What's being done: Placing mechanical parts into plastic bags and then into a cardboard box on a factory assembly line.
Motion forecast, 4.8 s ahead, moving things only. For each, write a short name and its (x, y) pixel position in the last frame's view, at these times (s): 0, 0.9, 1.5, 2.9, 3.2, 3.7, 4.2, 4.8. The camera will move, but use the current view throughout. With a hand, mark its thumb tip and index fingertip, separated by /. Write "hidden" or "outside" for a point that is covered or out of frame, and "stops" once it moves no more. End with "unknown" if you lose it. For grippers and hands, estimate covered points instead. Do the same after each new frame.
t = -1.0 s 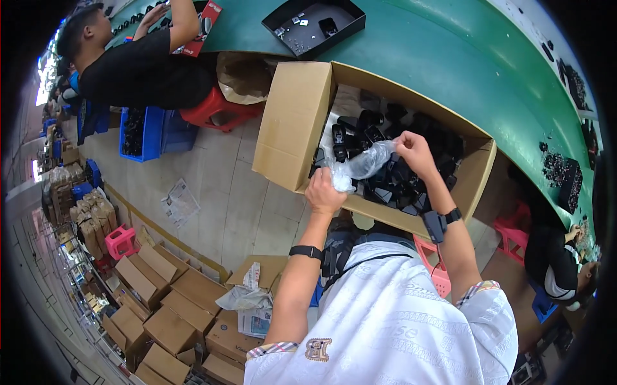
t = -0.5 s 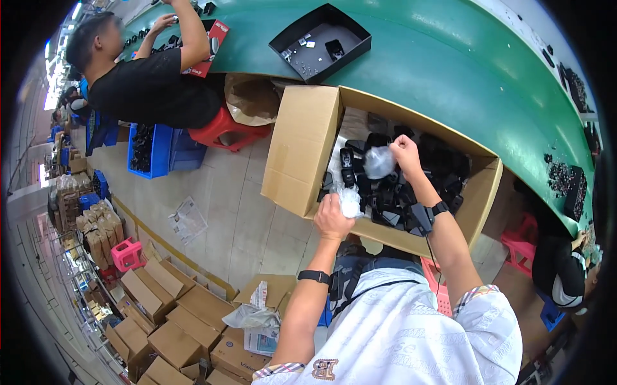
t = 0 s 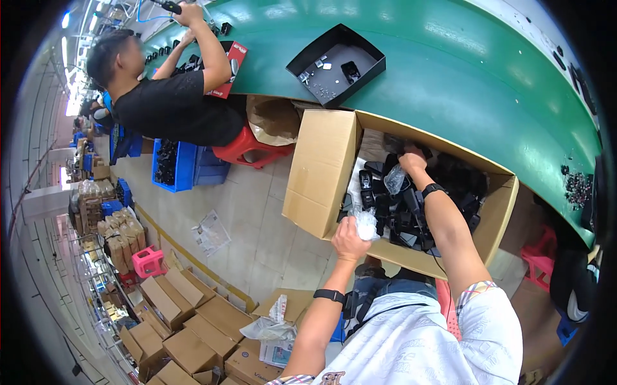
bunch of crumpled clear plastic bags: (365, 224) (370, 222) (411, 254) (471, 317) (470, 309) (466, 307) (470, 314) (466, 312)
single clear plastic bag: (394, 179) (442, 233) (447, 300) (503, 290) (500, 293) (497, 285) (500, 297) (500, 277)
left hand: (366, 231)/(355, 221) (369, 229)/(358, 218) (399, 264)/(416, 235) (474, 324)/(493, 302) (469, 317)/(486, 301) (469, 311)/(476, 305) (471, 320)/(492, 301) (469, 313)/(492, 289)
right hand: (399, 156)/(404, 152) (446, 209)/(443, 209) (443, 277)/(443, 269) (532, 266)/(528, 260) (525, 268)/(520, 261) (516, 264)/(513, 259) (521, 267)/(518, 262) (497, 289)/(508, 280)

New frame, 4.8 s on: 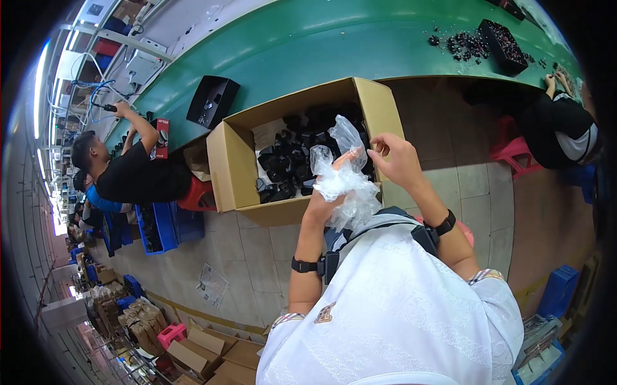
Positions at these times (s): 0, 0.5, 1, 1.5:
bunch of crumpled clear plastic bags: (345, 191) (345, 190) (315, 173) (321, 152)
single clear plastic bag: (348, 140) (366, 154) (379, 165) hidden
left hand: (354, 191)/(353, 155) (353, 192)/(350, 157) (309, 168)/(312, 156) (313, 143)/(325, 130)
right hand: (372, 155)/(376, 141) (382, 144)/(382, 141) (393, 154)/(391, 158) (326, 181)/(337, 127)

